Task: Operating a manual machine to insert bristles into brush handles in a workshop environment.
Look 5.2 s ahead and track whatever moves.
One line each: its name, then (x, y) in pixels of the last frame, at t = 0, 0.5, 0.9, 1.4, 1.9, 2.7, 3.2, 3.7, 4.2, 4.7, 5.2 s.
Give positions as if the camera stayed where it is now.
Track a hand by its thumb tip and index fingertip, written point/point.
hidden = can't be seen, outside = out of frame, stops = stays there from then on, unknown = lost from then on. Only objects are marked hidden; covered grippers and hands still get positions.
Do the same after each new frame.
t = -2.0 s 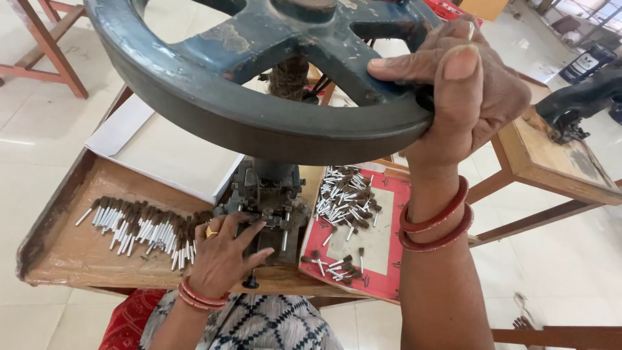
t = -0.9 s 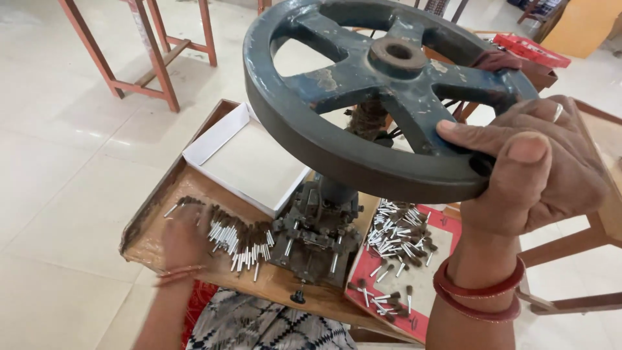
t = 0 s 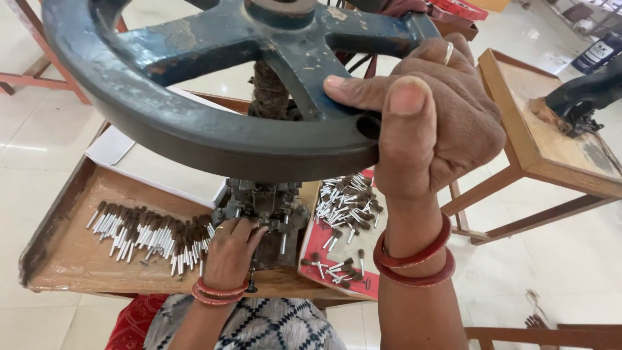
blue metal press flywheel: (280, 24) (284, 26) (280, 17) (257, 0) outside outside outside outside outside outside outside
small brush head with silver ferrule: (262, 227) (262, 220) (262, 220) (257, 226) (251, 233) (234, 237) (234, 240) (244, 243) (249, 245) hidden hidden
left hand: (264, 229)/(251, 224) (268, 257)/(256, 221) (270, 256)/(257, 226) (263, 235)/(250, 218) (248, 241)/(241, 229) (236, 249)/(234, 237) (231, 253)/(234, 236) (238, 256)/(244, 237) (240, 257)/(255, 241) (267, 250)/(265, 261) (88, 234)/(87, 239)
right hand: (407, 89)/(350, 84) (399, 86)/(346, 86) (406, 80)/(352, 79) (225, 114)/(238, 94) (348, 65)/(304, 69) (347, 57)/(297, 72) (346, 55)/(296, 70) (337, 51)/(289, 67) (335, 60)/(291, 69) (339, 76)/(285, 87) (334, 68)/(297, 82)

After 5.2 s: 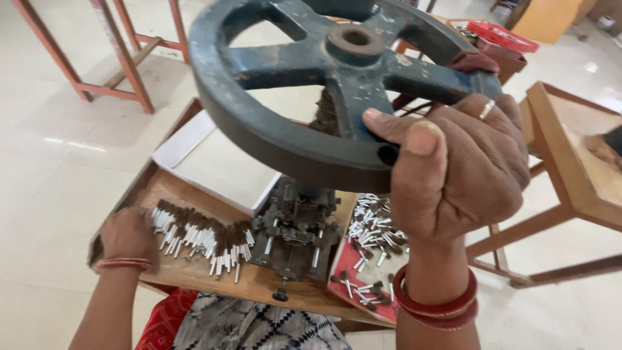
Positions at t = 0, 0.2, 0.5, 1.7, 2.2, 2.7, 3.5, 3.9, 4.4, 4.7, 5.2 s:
blue metal press flywheel: (353, 56) (364, 56) (379, 55) (385, 73) (343, 61) (348, 56) (351, 56) (355, 54) (355, 57) (358, 56) (355, 48)
small brush head with silver ferrule: hidden (152, 210) (199, 220) (299, 231) (298, 234) (297, 237) (273, 243) (278, 244) (282, 247) (290, 250) (271, 240)
left hand: (148, 224)/(147, 229) (153, 239)/(146, 228) (201, 221)/(199, 215) (306, 268)/(295, 234) (298, 255)/(290, 234) (299, 244)/(291, 236) (276, 256)/(274, 244) (279, 256)/(279, 244) (279, 259)/(281, 243) (290, 263)/(288, 248) (273, 253)/(271, 241)
right hand: (421, 114)/(377, 117) (428, 108)/(379, 108) (417, 108)/(376, 107) (421, 120)/(375, 113) (343, 112)/(347, 147) (453, 103)/(392, 122) (422, 108)/(371, 112) (421, 106)/(370, 105) (414, 104)/(367, 105) stops

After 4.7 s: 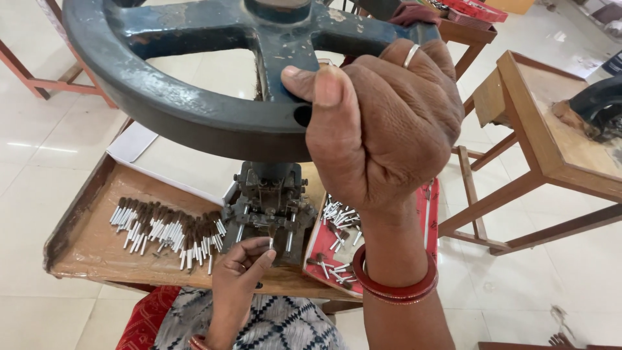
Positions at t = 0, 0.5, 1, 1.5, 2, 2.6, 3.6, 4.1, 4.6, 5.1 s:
blue metal press flywheel: (278, 19) (275, 10) (267, 13) (255, 18) (268, 20) (279, 7) (284, 41) (254, 23) (236, 15) (253, 16)
small brush head with silver ferrule: (271, 241) (250, 232) hidden hidden hidden hidden hidden hidden hidden hidden
small brush head with silver ferrule: hidden hidden hidden hidden (126, 211) (270, 221) (275, 221) (271, 224) (268, 227) (249, 229)
left hand: (271, 254)/(269, 239) (252, 245)/(249, 233) (291, 257)/(288, 243) (120, 225)/(119, 231) (128, 235)/(119, 229) (262, 228)/(261, 223) (279, 263)/(269, 227) (277, 247)/(263, 229) (272, 236)/(264, 229) (251, 239)/(249, 229)
right hand: (334, 68)/(302, 73) (338, 67)/(301, 75) (338, 73)/(300, 79) (340, 70)/(306, 87) (353, 77)/(313, 79) (349, 70)/(310, 73) (426, 71)/(369, 83) (295, 73)/(294, 121) (389, 51)/(334, 81) (362, 69)/(321, 81)

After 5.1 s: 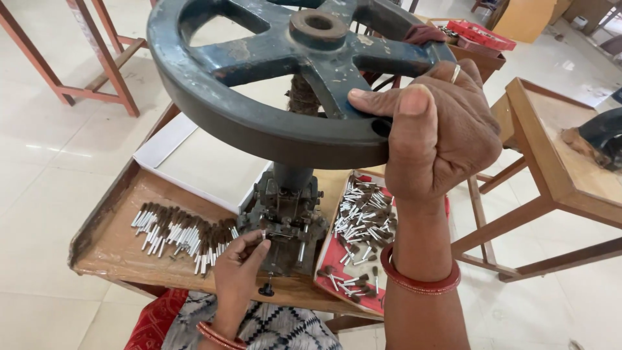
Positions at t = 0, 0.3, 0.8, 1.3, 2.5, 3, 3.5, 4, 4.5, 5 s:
blue metal press flywheel: (317, 41) (315, 38) (320, 38) (309, 39) (318, 44) (319, 58) (319, 49) (322, 57) (321, 44) (310, 40)
small brush head with silver ferrule: (263, 233) (265, 236) (266, 235) (280, 242) hidden hidden hidden hidden hidden hidden
small brush head with silver ferrule: hidden hidden hidden hidden (276, 229) (282, 221) (282, 225) (282, 227) (281, 229) (269, 240)
left hand: (266, 243)/(263, 233) (267, 246)/(265, 234) (266, 246)/(264, 234) (279, 254)/(280, 238) (267, 239)/(268, 233) (284, 262)/(276, 225) (287, 261)/(276, 230) (287, 246)/(278, 230) (278, 239)/(274, 225) (263, 256)/(267, 238)
right hand: (414, 90)/(365, 96) (418, 85)/(367, 96) (417, 79)/(365, 94) (409, 85)/(359, 92) (480, 88)/(414, 89) (469, 91)/(405, 92) (460, 99)/(426, 59) (389, 117)/(349, 125) (429, 84)/(377, 94) (416, 84)/(366, 94)

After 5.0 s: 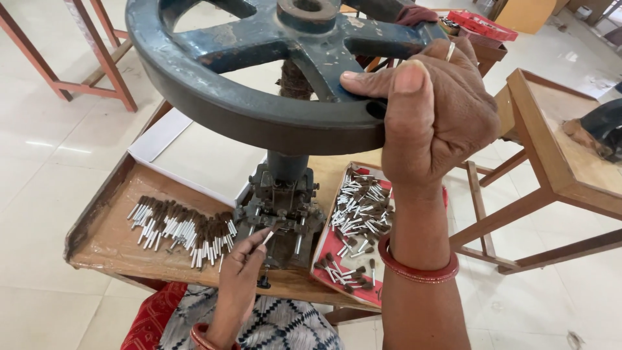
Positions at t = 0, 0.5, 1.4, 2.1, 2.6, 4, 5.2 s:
blue metal press flywheel: (306, 25) (303, 25) (311, 17) (295, 82) (289, 87) (308, 33) (312, 48)
small brush head with silver ferrule: (269, 234) (262, 239) (256, 242) hidden hidden hidden hidden
left hand: (263, 250)/(267, 233) (260, 246)/(268, 242) (251, 251)/(258, 237) (239, 267)/(252, 251) (246, 270)/(261, 255) (197, 249)/(199, 238) (286, 243)/(268, 220)
right hand: (414, 69)/(364, 82) (411, 61)/(358, 84) (411, 52)/(364, 74) (423, 55)/(374, 72) (436, 87)/(434, 82) (411, 70)/(364, 83) (426, 117)/(404, 98)

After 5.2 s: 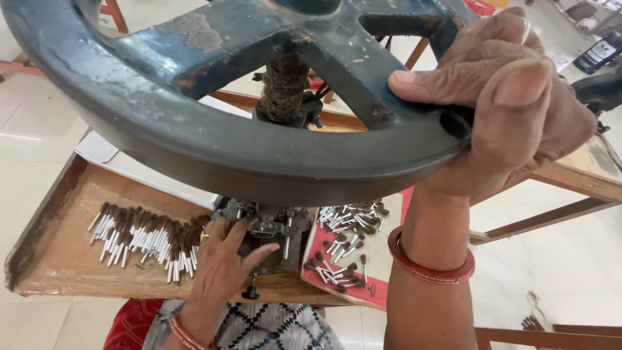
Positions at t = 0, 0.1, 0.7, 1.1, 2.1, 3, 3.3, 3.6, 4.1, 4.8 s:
blue metal press flywheel: (299, 19) (300, 15) (292, 15) outside outside outside (294, 7) outside outside (295, 1)
small brush head with silver ferrule: hidden hidden hidden hidden (239, 231) (269, 220) (281, 226) (295, 233) hidden hidden
small brush head with silver ferrule: hidden hidden hidden hidden hidden hidden hidden hidden (98, 230) (264, 224)
left hand: (272, 244)/(249, 221) (271, 255)/(255, 219) (265, 253)/(262, 234) (267, 238)/(260, 232) (229, 245)/(230, 237) (277, 254)/(264, 226) (270, 248)/(269, 224) (289, 246)/(300, 232) (93, 236)/(86, 240) (262, 230)/(255, 227)
right hand: (464, 115)/(417, 85) (513, 81)/(420, 75) (265, 86)/(288, 132) (456, 66)/(383, 95) (523, 88)/(418, 85) (494, 63)/(413, 93) (138, 81)/(203, 96) (463, 53)/(397, 60) (447, 82)/(407, 83) (482, 89)/(398, 90)

